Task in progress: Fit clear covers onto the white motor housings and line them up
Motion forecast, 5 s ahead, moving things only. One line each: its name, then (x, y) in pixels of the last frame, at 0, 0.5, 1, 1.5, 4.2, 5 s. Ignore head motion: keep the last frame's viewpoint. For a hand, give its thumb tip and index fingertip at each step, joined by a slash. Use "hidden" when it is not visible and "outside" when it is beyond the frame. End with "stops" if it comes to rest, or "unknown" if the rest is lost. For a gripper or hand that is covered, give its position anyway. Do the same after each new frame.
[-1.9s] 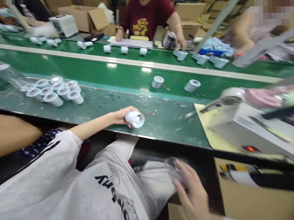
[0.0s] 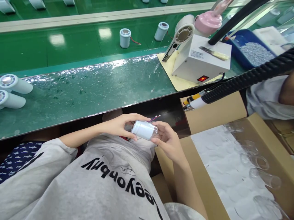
white motor housing: (143, 130) (144, 131) (144, 133) (144, 130) (119, 40) (119, 40)
clear plastic cover: (149, 131) (148, 133) (148, 134) (148, 131) (119, 41) (119, 41)
white motor housing: hidden hidden hidden hidden (89, 91) (136, 120)
clear plastic cover: hidden hidden hidden hidden (157, 131) (148, 125)
left hand: (138, 142)/(152, 122) (139, 143)/(153, 124) (137, 144)/(153, 125) (140, 140)/(151, 121) (83, 80)/(91, 89) (141, 135)/(143, 116)
right hand: (149, 138)/(151, 125) (154, 130)/(150, 127) (158, 124)/(144, 130) (154, 141)/(154, 122) (143, 134)/(138, 120) (145, 124)/(144, 128)

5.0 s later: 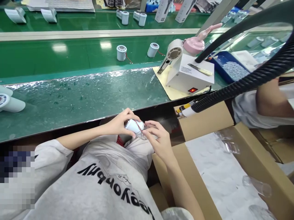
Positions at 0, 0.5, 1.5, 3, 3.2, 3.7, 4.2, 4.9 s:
white motor housing: (134, 126) (136, 132) (139, 136) (140, 135) (146, 130) (167, 122) (169, 121) (171, 123)
clear plastic cover: (145, 131) (145, 133) (144, 138) (144, 136) (149, 132) (168, 124) (170, 124) (173, 132)
left hand: (139, 140)/(141, 123) (134, 143)/(143, 126) (133, 148)/(147, 128) (136, 145)/(147, 125) (143, 137)/(152, 120) (169, 127)/(172, 117) (171, 126)/(174, 116) (172, 128)/(173, 127)
right hand: (143, 130)/(141, 134) (148, 130)/(147, 136) (145, 143)/(146, 132) (154, 134)/(141, 133) (153, 133)/(150, 127) (177, 125)/(166, 124) (180, 123)/(167, 123) (186, 128)/(171, 127)

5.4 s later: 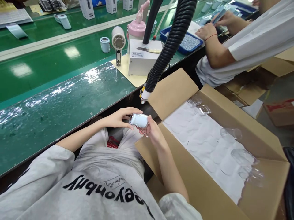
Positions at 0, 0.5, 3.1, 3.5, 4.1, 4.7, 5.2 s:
white motor housing: (139, 120) (135, 132) (69, 63) stops
clear plastic cover: (142, 121) (137, 133) (69, 65) stops
white motor housing: hidden hidden outside (27, 148) (102, 132) (106, 134) (108, 139)
clear plastic cover: hidden hidden hidden hidden (113, 131) (113, 134) (111, 139)
left hand: (135, 130)/(144, 114) (124, 145)/(135, 120) outside (48, 125)/(65, 133) (107, 144)/(110, 125) (104, 145)/(111, 123) (103, 154)/(111, 128)
right hand: (147, 114)/(138, 120) (135, 141)/(133, 124) unknown

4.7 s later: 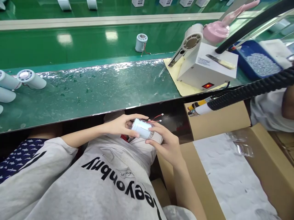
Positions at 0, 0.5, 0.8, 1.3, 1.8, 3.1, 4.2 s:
white motor housing: (142, 128) (143, 134) (144, 134) (145, 135) (143, 137) (144, 140) (154, 143)
clear plastic cover: (152, 131) (151, 137) (149, 136) (149, 137) (148, 139) (156, 146) (163, 148)
left hand: (140, 138)/(149, 119) (139, 146)/(154, 126) (138, 146)/(153, 127) (137, 146)/(154, 128) (136, 147)/(152, 130) (135, 151)/(154, 130) (142, 155)/(164, 134)
right hand: (145, 139)/(146, 130) (148, 142)/(150, 130) (152, 138)/(151, 129) (158, 131)/(150, 131) (155, 128)/(144, 136) (150, 153)/(159, 137) (156, 156)/(165, 141)

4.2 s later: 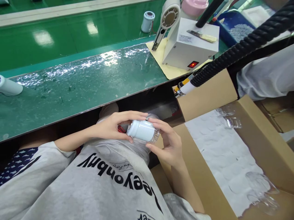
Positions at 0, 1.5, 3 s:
clear plastic cover: (150, 133) (144, 135) (146, 132)
left hand: (132, 144)/(148, 119) (132, 148)/(148, 124) (135, 148)/(140, 116)
right hand: (145, 142)/(151, 126) (143, 144)/(143, 125) (143, 142)/(148, 125)

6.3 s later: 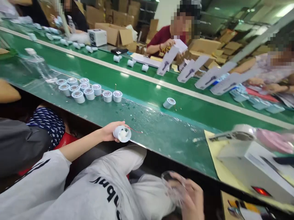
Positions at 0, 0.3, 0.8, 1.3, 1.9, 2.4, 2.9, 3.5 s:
white motor housing: (122, 133) (139, 161) (146, 161) (149, 171) (153, 174) (154, 177) (158, 174) (210, 202)
clear plastic cover: hidden (155, 170) (157, 174) (159, 178) (159, 180) (161, 183) (163, 179) (209, 207)
left hand: (128, 123)/(127, 131) (152, 158)/(147, 161) (151, 169)/(152, 163) (144, 182)/(158, 170) (147, 185)/(164, 169) (146, 186)/(164, 173) (152, 182)/(168, 164) (222, 211)/(220, 198)

